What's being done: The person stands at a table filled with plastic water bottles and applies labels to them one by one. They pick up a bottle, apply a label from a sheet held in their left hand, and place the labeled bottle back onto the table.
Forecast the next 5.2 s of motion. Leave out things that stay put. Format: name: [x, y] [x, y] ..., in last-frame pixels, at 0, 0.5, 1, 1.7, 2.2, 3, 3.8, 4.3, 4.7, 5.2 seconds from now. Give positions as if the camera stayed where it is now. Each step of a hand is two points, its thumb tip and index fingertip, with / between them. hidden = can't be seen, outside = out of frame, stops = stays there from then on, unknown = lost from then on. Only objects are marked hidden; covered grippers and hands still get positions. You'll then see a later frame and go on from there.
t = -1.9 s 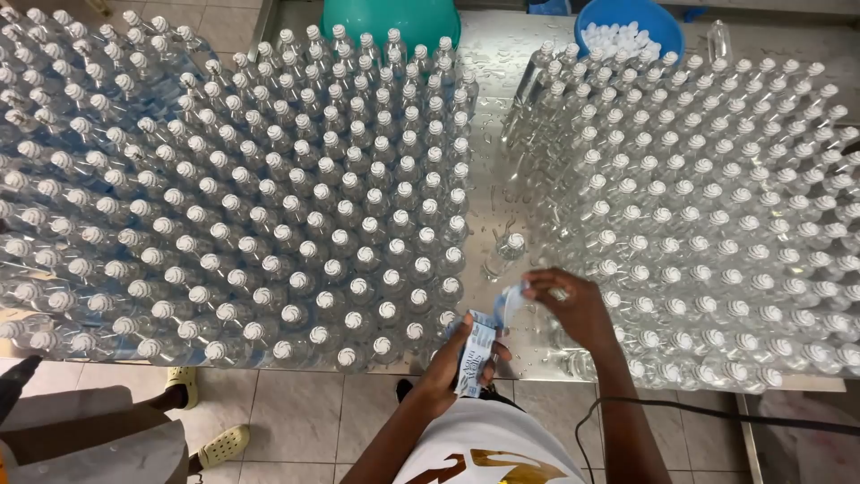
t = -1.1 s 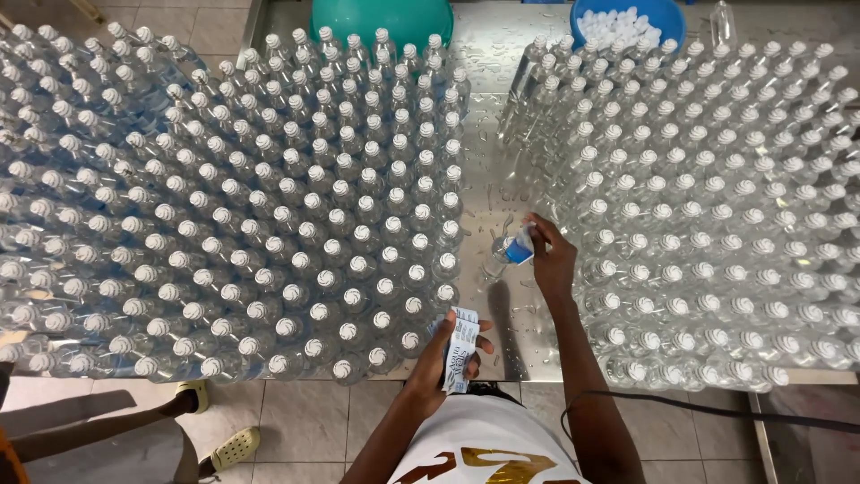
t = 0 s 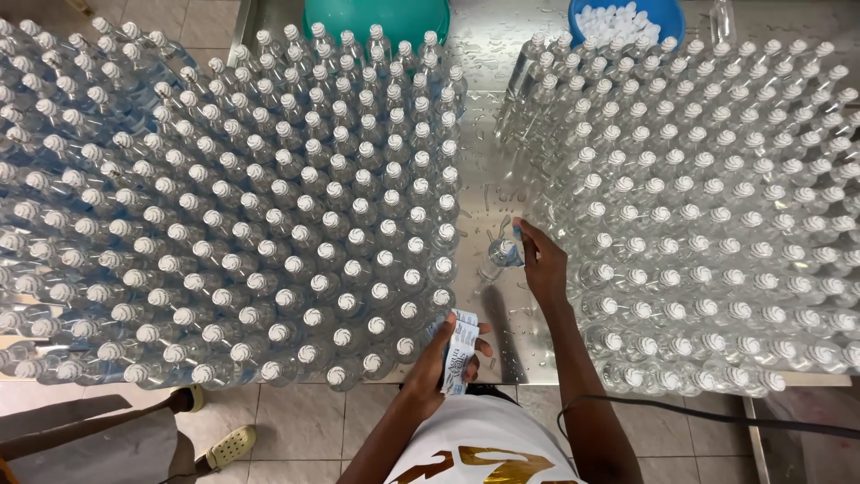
stack of blue and white labels: [460, 352] [455, 350] [457, 351] [450, 347] [452, 333] hidden [427, 325] [434, 357] [454, 362] [476, 364]
clear water bottle with white cap: [500, 258] [500, 258] [501, 259] [499, 259] [501, 166] [476, 75] [467, 68] stops
clear water bottle with white cap: hidden hidden hidden hidden hidden hidden [541, 78] [534, 129] [507, 253] [503, 260]
blue and white sleeve label: [507, 250] [504, 253] [498, 259] [491, 268] [495, 177] hidden hidden hidden hidden hidden
left hand: [449, 318]/[490, 329] [445, 316]/[485, 327] [449, 316]/[487, 328] [439, 315]/[478, 325] [436, 300]/[479, 309] unknown
right hand: [525, 238]/[520, 220] [528, 244]/[516, 229] [492, 272]/[516, 229] [481, 280]/[507, 248] [488, 175]/[517, 145] [474, 84]/[480, 52] [534, 79]/[552, 56] [528, 134]/[546, 126] [514, 246]/[515, 233] [491, 350]/[489, 314]

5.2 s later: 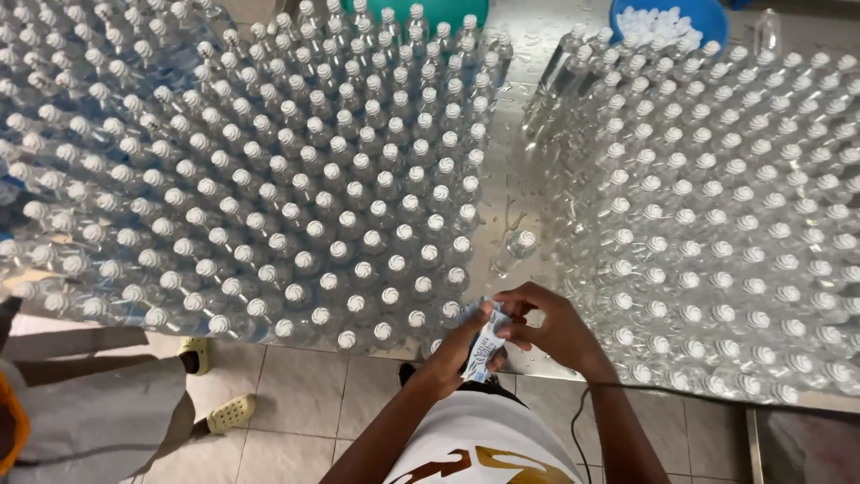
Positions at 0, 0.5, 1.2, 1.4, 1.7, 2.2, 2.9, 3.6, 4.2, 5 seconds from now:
stack of blue and white labels: [482, 344] [486, 338] [468, 333] [469, 337] [469, 339] [465, 332] [449, 310] [470, 307] [485, 334] [475, 331]
clear water bottle with white cap: [516, 250] [516, 250] [516, 250] [522, 245] [517, 248] [515, 211] [504, 107] stops
clear water bottle with white cap: hidden hidden hidden hidden hidden hidden [584, 52] [510, 237] [513, 248] [513, 248]
blue and white sleeve label: hidden [519, 293] [520, 238] [522, 242] [510, 256] [508, 223] [495, 131] stops
left hand: [485, 301]/[516, 317] [482, 300]/[514, 315] [463, 298]/[498, 312] [464, 301]/[498, 317] [466, 304]/[501, 322] [457, 297]/[497, 314] [430, 295]/[474, 297] [464, 272]/[502, 290] [490, 294]/[515, 310] [473, 295]/[508, 311]
right hand: [499, 332]/[500, 297] [538, 282]/[537, 270] [529, 260]/[543, 234] [516, 261]/[549, 231] [503, 266]/[528, 243] [504, 234]/[514, 221] [565, 62]/[585, 43] [513, 232]/[519, 228] [500, 310]/[499, 293] [529, 257]/[531, 235]

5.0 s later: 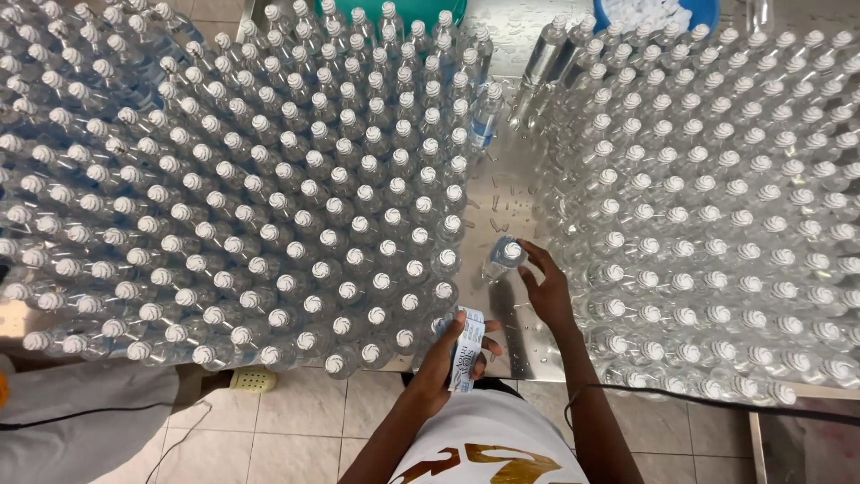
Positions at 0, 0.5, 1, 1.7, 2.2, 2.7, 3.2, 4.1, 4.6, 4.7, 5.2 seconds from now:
stack of blue and white labels: [465, 350] [459, 349] [457, 323] [436, 313] [434, 346] [440, 395] [453, 379] [466, 359] [459, 367] [458, 368] [462, 381]
clear water bottle with white cap: [503, 258] [498, 246] [491, 150] [485, 133] stops
clear water bottle with white cap: hidden hidden hidden [554, 71] [503, 263] [498, 297] [498, 297] [502, 288] [499, 224] [499, 197] [483, 163]
blue and white sleeve label: [505, 253] [493, 253] [485, 163] [481, 152] [481, 152] [481, 152] [481, 152] [481, 152] [481, 152] [481, 152] hidden
blue and white sleeve label: hidden hidden hidden hidden hidden hidden [489, 326] [498, 291] [494, 233] [494, 207] [480, 180]
left hand: [460, 315]/[499, 326] [453, 315]/[490, 325] [444, 290]/[483, 300] [415, 286]/[456, 285] [422, 313]/[469, 318] [445, 347]/[480, 355] [453, 338]/[490, 354] [464, 326]/[495, 336] [453, 334]/[490, 344] [452, 337]/[491, 346] [463, 348]/[503, 364]
right hand: [519, 265]/[521, 242] [484, 266]/[503, 241] [480, 180]/[492, 159] [544, 52]/[556, 46] [509, 254]/[516, 249] [452, 376]/[454, 341] [515, 317]/[519, 302] [495, 303]/[518, 272] [488, 244]/[499, 222] [487, 219]/[496, 201] [549, 301]/[555, 288]

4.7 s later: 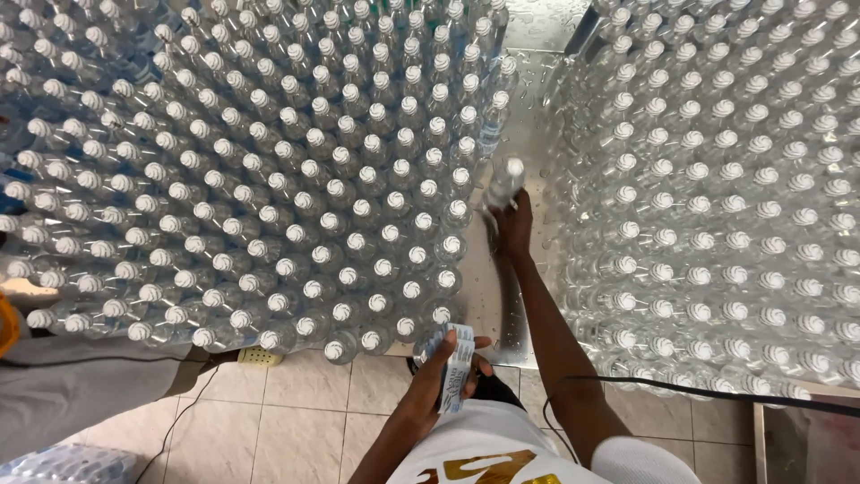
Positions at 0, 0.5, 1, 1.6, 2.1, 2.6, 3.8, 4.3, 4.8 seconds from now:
stack of blue and white labels: [456, 366] [459, 379] [461, 419] [510, 459] [528, 470] [493, 452] [428, 437] [441, 420] [449, 427]
clear water bottle with white cap: [505, 184] [490, 145] stops
clear water bottle with white cap: hidden hidden [560, 337] [523, 343] [523, 343] [523, 343] [517, 348] [515, 320] [495, 199]
blue and white sleeve label: [500, 195] [486, 165] stops
blue and white sleeve label: hidden hidden hidden hidden [545, 458] [542, 369] [522, 348] [503, 328] [489, 213]
left hand: [449, 334]/[490, 343] [460, 347]/[502, 362] [463, 384]/[503, 402] [520, 415]/[548, 414] [524, 434]/[561, 439] [482, 425]/[515, 412] [424, 410]/[458, 408] [435, 390]/[470, 390] [436, 396]/[475, 391]
right hand: [493, 207]/[503, 188] [553, 296]/[560, 283] [565, 337]/[584, 334] [517, 431]/[514, 403] [547, 426]/[543, 400] [551, 344]/[555, 333] [505, 366]/[557, 318] [494, 332]/[519, 307] [475, 227]/[499, 204]

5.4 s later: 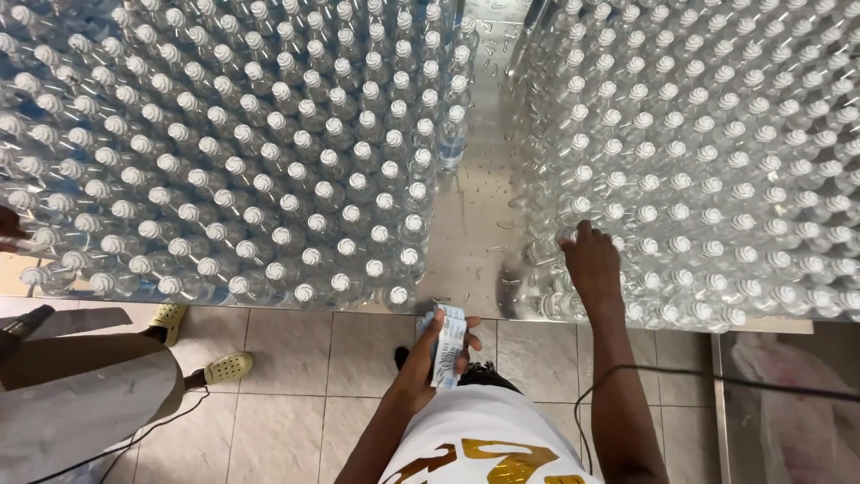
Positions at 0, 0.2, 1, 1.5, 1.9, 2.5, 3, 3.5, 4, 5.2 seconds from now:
stack of blue and white labels: [447, 346] [447, 353] [444, 367] [446, 352] [445, 332] [430, 343] [419, 343] [411, 340] [418, 349] [443, 387]
clear water bottle with white cap: [558, 245] [527, 255] [475, 271] [475, 271] [475, 271] [475, 271] [472, 267] [463, 236] [450, 156] [450, 156]
blue and white sleeve label: hidden hidden hidden [465, 323] [483, 266] [478, 258] [470, 269] [459, 245] [447, 171] [447, 171]
left hand: [438, 313]/[479, 320] [441, 322]/[479, 325] [453, 324]/[482, 339] [444, 317]/[479, 321] [440, 307]/[471, 307] [421, 318]/[451, 315] [410, 320]/[441, 316] [400, 317]/[433, 311] [411, 327]/[443, 324] [449, 357]/[477, 364]
right hand: [562, 241]/[578, 239] [535, 245]/[548, 241] [461, 349]/[459, 321] [485, 310]/[483, 291] [502, 259]/[497, 244] [467, 289]/[493, 243] [464, 284]/[491, 246] [450, 252]/[467, 228] [478, 243]/[489, 218] [456, 381]/[454, 343]

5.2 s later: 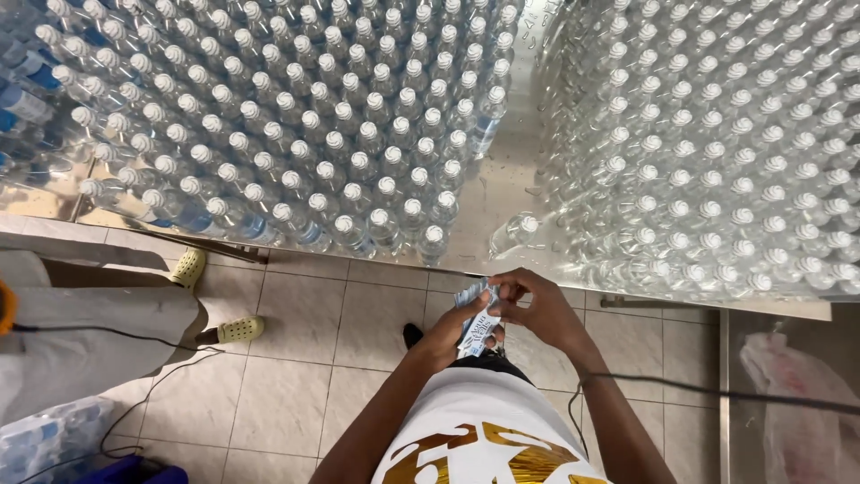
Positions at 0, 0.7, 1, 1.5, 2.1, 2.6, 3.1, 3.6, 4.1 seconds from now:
stack of blue and white labels: [477, 323] [502, 298] [490, 290] [477, 298] [447, 304] [472, 296] [502, 289] [512, 299] [500, 289]
clear water bottle with white cap: [515, 234] [515, 234] [515, 234] [520, 233] [494, 162] [493, 139] stops
clear water bottle with white cap: hidden hidden hidden hidden hidden [591, 178] [535, 224] [544, 224] [544, 224]
blue and white sleeve label: hidden [530, 278] [549, 221] [527, 231] [493, 173] [489, 153] stops
blue and white sleeve label: hidden hidden hidden hidden hidden hidden hidden [522, 285] [554, 223]
left hand: [485, 292]/[510, 305] [502, 270]/[529, 282] [485, 264]/[510, 267] [470, 273]/[494, 274] [438, 281]/[466, 281] [465, 270]/[493, 275] [498, 259]/[528, 270] [518, 267]/[541, 282] [499, 261]/[526, 271]
right hand: [491, 315]/[490, 281] [534, 274]/[530, 253] [549, 220]/[545, 208] [515, 247]/[536, 212] [482, 193]/[502, 163] [589, 172]/[607, 164] [539, 228]/[551, 209] [532, 282]/[532, 261] [566, 214]/[564, 198]

